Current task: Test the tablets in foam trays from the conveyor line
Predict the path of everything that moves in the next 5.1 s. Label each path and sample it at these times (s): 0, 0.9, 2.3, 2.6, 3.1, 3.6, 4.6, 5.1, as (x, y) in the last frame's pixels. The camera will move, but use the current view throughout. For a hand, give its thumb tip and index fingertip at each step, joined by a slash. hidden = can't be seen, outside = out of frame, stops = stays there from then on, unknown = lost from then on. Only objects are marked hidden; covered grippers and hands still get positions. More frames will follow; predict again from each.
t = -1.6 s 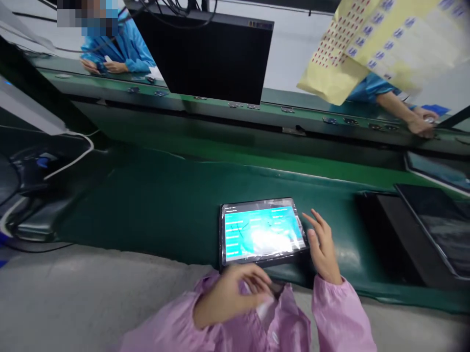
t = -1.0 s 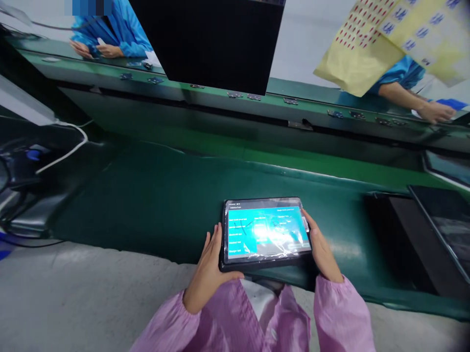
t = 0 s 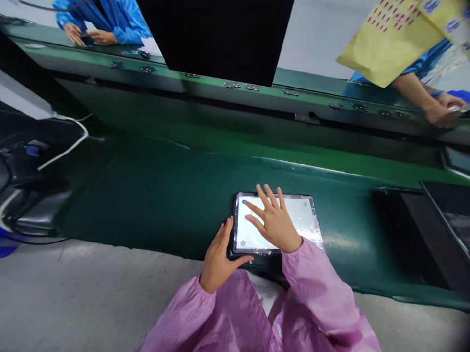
right hand: (247, 216)/(245, 202) (326, 259)/(314, 243) (249, 267)/(248, 236) (268, 251)/(262, 228) (246, 272)/(242, 237) (264, 238)/(259, 220) (278, 242)/(277, 221) (264, 265)/(264, 234)

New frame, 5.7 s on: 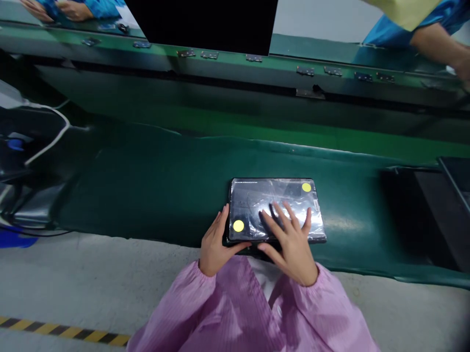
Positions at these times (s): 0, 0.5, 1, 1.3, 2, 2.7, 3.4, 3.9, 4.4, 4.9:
left hand: (250, 242)/(226, 207) (250, 241)/(226, 206) (250, 240)/(227, 206) (251, 243)/(226, 206) (251, 242)/(226, 206) (251, 244)/(226, 206) (250, 242)/(226, 207) (249, 243)/(226, 207) (237, 201)/(229, 183) (244, 210)/(223, 183)
right hand: (258, 240)/(263, 210) (277, 236)/(277, 205) (282, 266)/(275, 215) (254, 263)/(251, 215) (267, 260)/(266, 212) (267, 256)/(264, 214) (285, 234)/(284, 201) (295, 228)/(293, 196) (321, 212)/(319, 192) (341, 234)/(331, 199)

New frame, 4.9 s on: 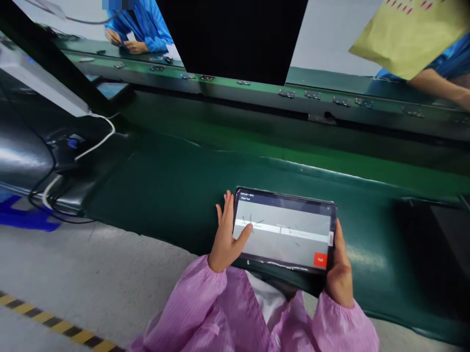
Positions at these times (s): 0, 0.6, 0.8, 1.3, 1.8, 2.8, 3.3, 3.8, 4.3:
film-covered tablet with pen marks: (283, 231) (284, 231) (283, 230) (283, 230) (284, 233) (275, 224) (338, 149) (404, 124) outside
black foam tray: (282, 244) (282, 244) (282, 244) (282, 244) (282, 236) (274, 231) (327, 161) (384, 137) outside
left hand: (248, 222)/(232, 194) (246, 233)/(223, 197) (244, 233)/(222, 196) (243, 235)/(224, 197) (238, 246)/(228, 199) (238, 254)/(224, 212) (293, 175)/(281, 144) (328, 157)/(315, 135) (298, 161)/(296, 144)
right hand: (345, 261)/(337, 223) (339, 277)/(343, 232) (311, 256)/(349, 230) (317, 247)/(350, 229) (328, 248)/(349, 227) (313, 281)/(338, 252) (342, 180)/(357, 172) (316, 187)/(319, 174) (314, 187)/(317, 174)

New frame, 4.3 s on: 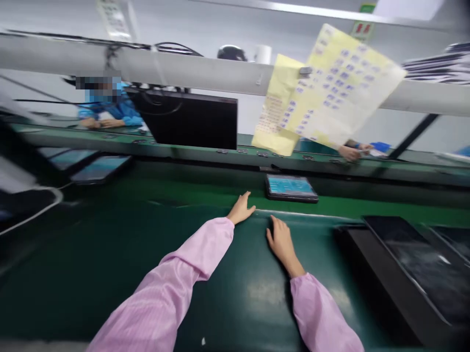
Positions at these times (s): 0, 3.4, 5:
black tablet with white labels: (101, 168) (178, 193) (250, 271)
black foam tray: (104, 174) (176, 200) (254, 280)
left hand: (254, 206)/(251, 192) (157, 199)/(165, 195) (241, 256)/(225, 239)
right hand: (270, 228)/(270, 216) (268, 229)/(270, 215) (272, 251)/(272, 236)

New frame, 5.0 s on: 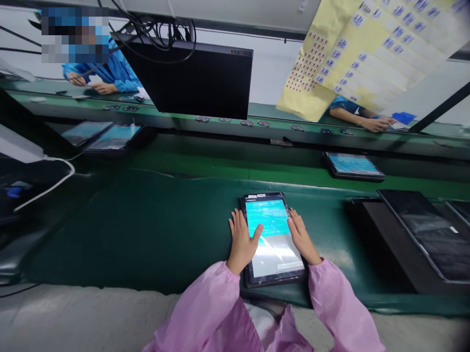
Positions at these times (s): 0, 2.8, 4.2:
black tablet with white labels: (272, 237) (320, 266) (279, 235)
left hand: (259, 224)/(241, 209) (262, 276)/(245, 218) (268, 243)/(243, 200)
right hand: (289, 220)/(286, 208) (311, 280)/(341, 235) (304, 221)/(299, 206)

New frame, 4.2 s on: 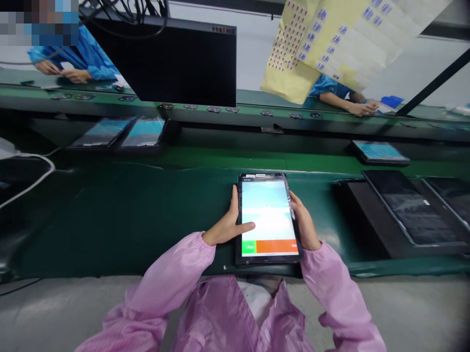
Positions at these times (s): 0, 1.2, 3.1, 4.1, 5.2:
black tablet with white labels: (267, 216) (307, 139) (313, 149) stops
black foam tray: (267, 225) (299, 151) (313, 154) stops
tablet with loose plastic film: (144, 132) (144, 132) hidden (283, 241) (266, 232)
black foam tray: (149, 138) (149, 138) hidden (287, 251) (269, 242)
black tablet with white labels: (103, 132) (103, 132) (103, 132) (103, 132) (203, 225)
black foam tray: (105, 138) (105, 138) (105, 138) (105, 138) (200, 239)
left hand: (256, 224)/(233, 187) (292, 170)/(280, 141) unknown
right hand: (291, 203)/(287, 190) (293, 184)/(300, 171) (287, 188)/(291, 179) (293, 216)/(311, 196) (273, 220)/(287, 194)

